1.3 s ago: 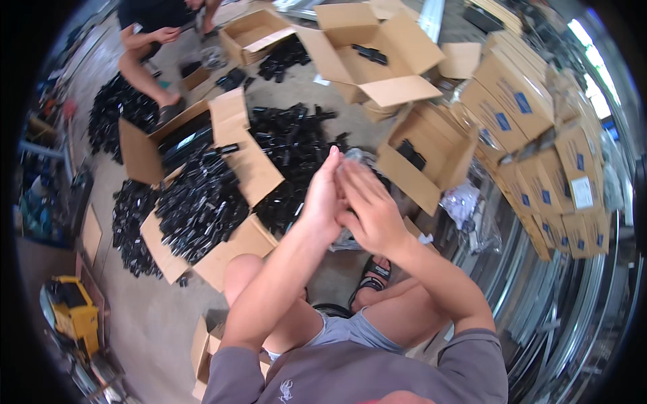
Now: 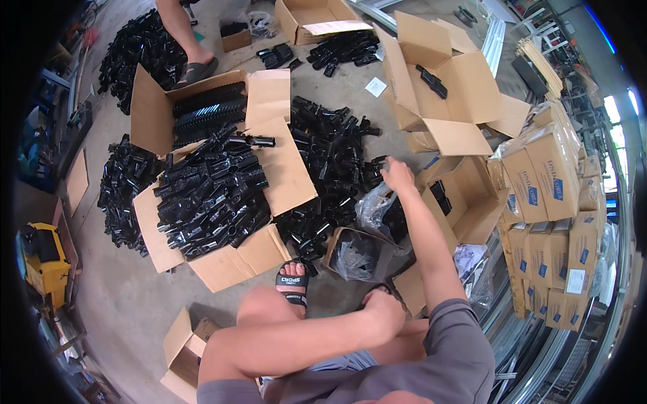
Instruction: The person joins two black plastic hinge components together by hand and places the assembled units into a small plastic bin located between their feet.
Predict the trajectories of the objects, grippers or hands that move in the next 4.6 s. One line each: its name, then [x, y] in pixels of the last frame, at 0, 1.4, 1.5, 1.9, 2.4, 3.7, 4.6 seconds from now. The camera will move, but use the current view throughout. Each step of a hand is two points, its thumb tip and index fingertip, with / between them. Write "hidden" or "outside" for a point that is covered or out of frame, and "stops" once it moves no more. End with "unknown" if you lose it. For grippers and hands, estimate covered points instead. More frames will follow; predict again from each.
black angled hinge half: hidden [425, 215] [419, 212] [450, 262] [444, 251] [433, 238] [412, 234]
black angled hinge half: hidden [449, 222] [461, 237] [476, 286] [465, 272] [461, 266] [441, 261]
left hand: [383, 321]/[383, 315] [428, 229]/[435, 216] [424, 227]/[432, 213] [447, 286]/[454, 275] [442, 279]/[447, 272] [430, 275]/[435, 252] [419, 270]/[416, 251]
right hand: [383, 171]/[386, 160] [445, 224]/[451, 209] [461, 233]/[466, 212] [466, 289]/[475, 253] [451, 279]/[476, 229] [452, 273]/[455, 258] [438, 266]/[437, 252]

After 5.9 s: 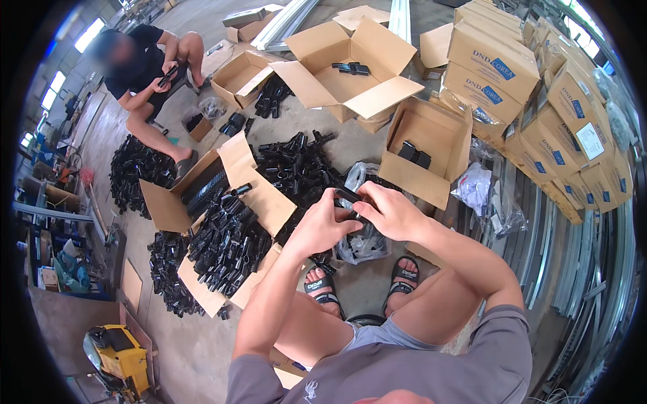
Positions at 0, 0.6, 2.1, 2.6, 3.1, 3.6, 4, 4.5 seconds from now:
black angled hinge half: [347, 198] [351, 199] [357, 196] [315, 172] [336, 161] [319, 159] [346, 176] hidden
black angled hinge half: [366, 205] [364, 215] [370, 210] [335, 177] [350, 170] [335, 167] [357, 184] [365, 193]
left hand: [360, 225]/[343, 201] [365, 232]/[365, 219] [366, 229]/[365, 213] [324, 193]/[317, 179] [338, 187]/[329, 175] [324, 184]/[314, 172] [347, 196]/[336, 179] [361, 211]/[351, 196]
right hand: [355, 205]/[363, 198] [359, 204]/[369, 203] [372, 185]/[369, 199] [390, 215]/[396, 217] [379, 193]/[382, 188] [367, 190]/[369, 186] [372, 189]/[372, 177] [368, 195]/[362, 188]

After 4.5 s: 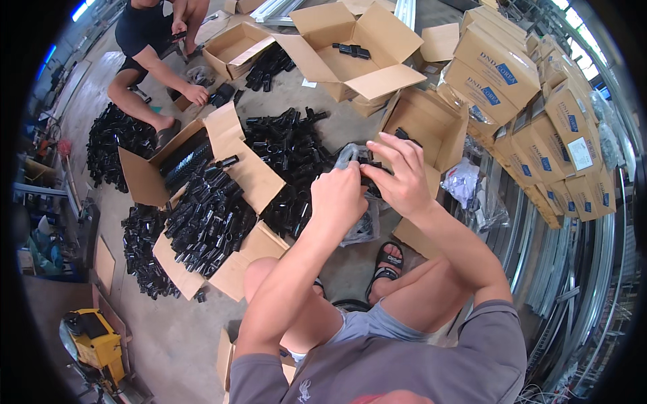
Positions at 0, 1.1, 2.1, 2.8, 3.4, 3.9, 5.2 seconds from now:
black angled hinge half: hidden [323, 136] [313, 125] [326, 133] [352, 143] stops
black angled hinge half: [370, 172] [353, 126] [339, 107] [362, 120] [394, 139] [387, 139] [392, 145]
left hand: [363, 190]/[353, 174] [340, 148]/[329, 144] [328, 134]/[323, 130] [351, 149]/[336, 142] [378, 167]/[359, 154] [374, 167]/[353, 153] [377, 173]/[356, 157]
right hand: [375, 173]/[370, 166] [379, 171]/[380, 168] [347, 232]/[346, 229] [384, 142]/[387, 136] [391, 148]/[396, 143] [382, 158]/[384, 146] [386, 161]/[385, 152]

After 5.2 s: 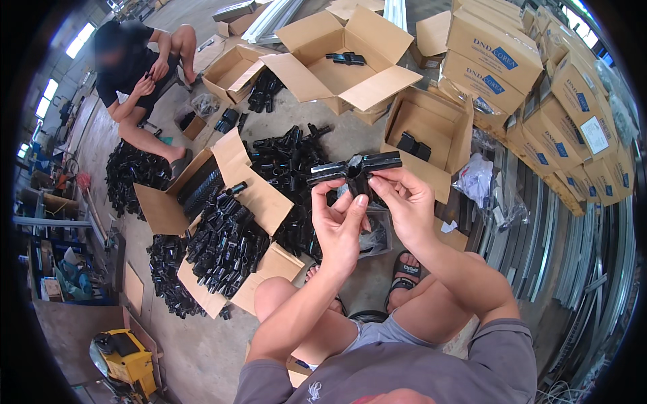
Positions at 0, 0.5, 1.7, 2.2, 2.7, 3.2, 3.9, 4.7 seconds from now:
black angled hinge half: [333, 173] [335, 173] [338, 174] [333, 171] [338, 174] [336, 174] [337, 174] [305, 183]
black angled hinge half: [378, 164] [381, 165] [384, 166] [380, 162] [385, 166] [384, 165] [386, 167] [331, 164]
left hand: [364, 196]/[342, 182] [365, 197]/[343, 183] [369, 197]/[347, 186] [364, 196]/[344, 184] [368, 199]/[346, 187] [368, 198]/[345, 187] [369, 200]/[345, 188] [327, 195]/[329, 182]
right hand: [373, 182]/[372, 172] [374, 182]/[373, 172] [377, 180]/[375, 170] [376, 183]/[374, 170] [377, 183]/[374, 173] [379, 185]/[377, 172] [377, 187]/[376, 174] [387, 170]/[387, 170]

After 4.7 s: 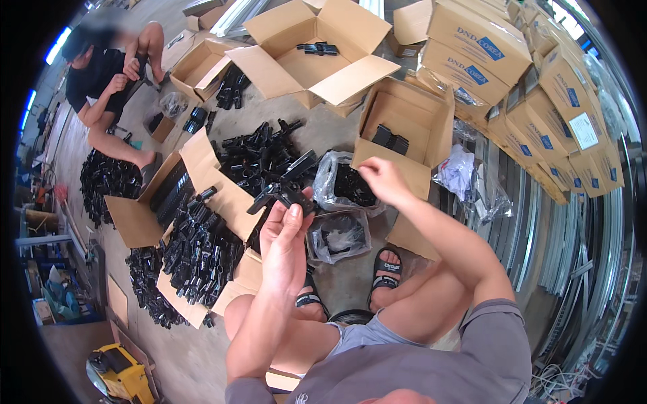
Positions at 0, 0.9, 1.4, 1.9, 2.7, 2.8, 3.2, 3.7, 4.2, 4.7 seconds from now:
black angled hinge half: [271, 195] [252, 199] [264, 197] [268, 194] [302, 202] [300, 203] [314, 211] [317, 213] [321, 225] [356, 244]
black angled hinge half: [299, 172] [271, 168] [288, 169] [302, 169] [342, 186] [341, 187] [354, 217] [359, 217] [360, 220] [377, 225]
black T-shaped hinge plate: [399, 144] [399, 144] [399, 142] [400, 119] [305, 265] [276, 289] [258, 326] [280, 300] [317, 278] [364, 270]
left hand: [296, 207]/[298, 191] [279, 195]/[272, 184] [294, 195]/[285, 185] [305, 195]/[298, 185] [339, 221]/[334, 199] [337, 226]/[333, 203] [340, 240]/[342, 214] [345, 238]/[347, 213] [343, 231]/[284, 188] [368, 245]/[369, 237]
right hand: [362, 169]/[362, 167] [406, 145]/[409, 144] [406, 138]/[408, 135] [410, 127]/[411, 124] [417, 156]/[395, 150] [409, 164]/[391, 154] [377, 209]/[364, 201] [379, 226]/[369, 213] [381, 225]/[373, 216] [373, 228]/[365, 202]

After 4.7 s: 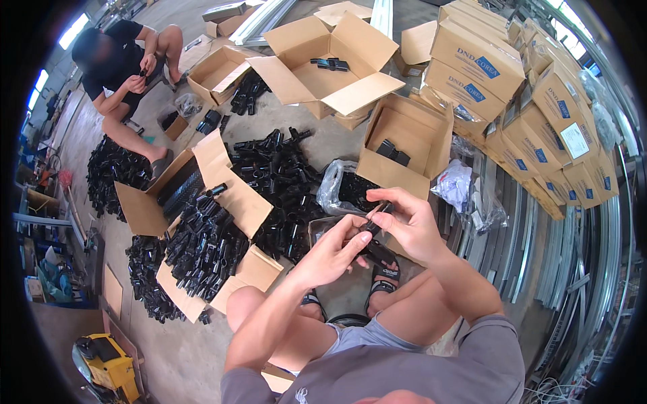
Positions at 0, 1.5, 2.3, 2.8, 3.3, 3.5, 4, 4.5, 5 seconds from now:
black angled hinge half: [360, 234] [344, 230] [292, 196] [317, 192] [309, 194] [313, 191] [316, 186] [324, 193] [346, 219]
black angled hinge half: [379, 217] [368, 210] [298, 166] [333, 169] [323, 171] [327, 169] [330, 165] [349, 171] [360, 209]
black T-shaped hinge plate: [372, 227] [356, 217] [293, 181] [325, 177] [314, 179] [319, 177] [321, 173] [335, 179] [352, 211]
left hand: [371, 235]/[371, 231] [362, 228]/[357, 216] [290, 176]/[300, 175] [323, 186]/[318, 178] [320, 186]/[314, 177] [320, 185]/[313, 176] [325, 183]/[313, 171] [336, 196]/[321, 180] [358, 224]/[343, 205]
right hand: [376, 218]/[370, 195] [369, 216]/[367, 197] [372, 212]/[376, 212] [376, 192]/[378, 192] [374, 192]/[375, 189] [373, 190]/[373, 186] [371, 193]/[371, 192] [376, 161]/[369, 154] [371, 200]/[370, 195]

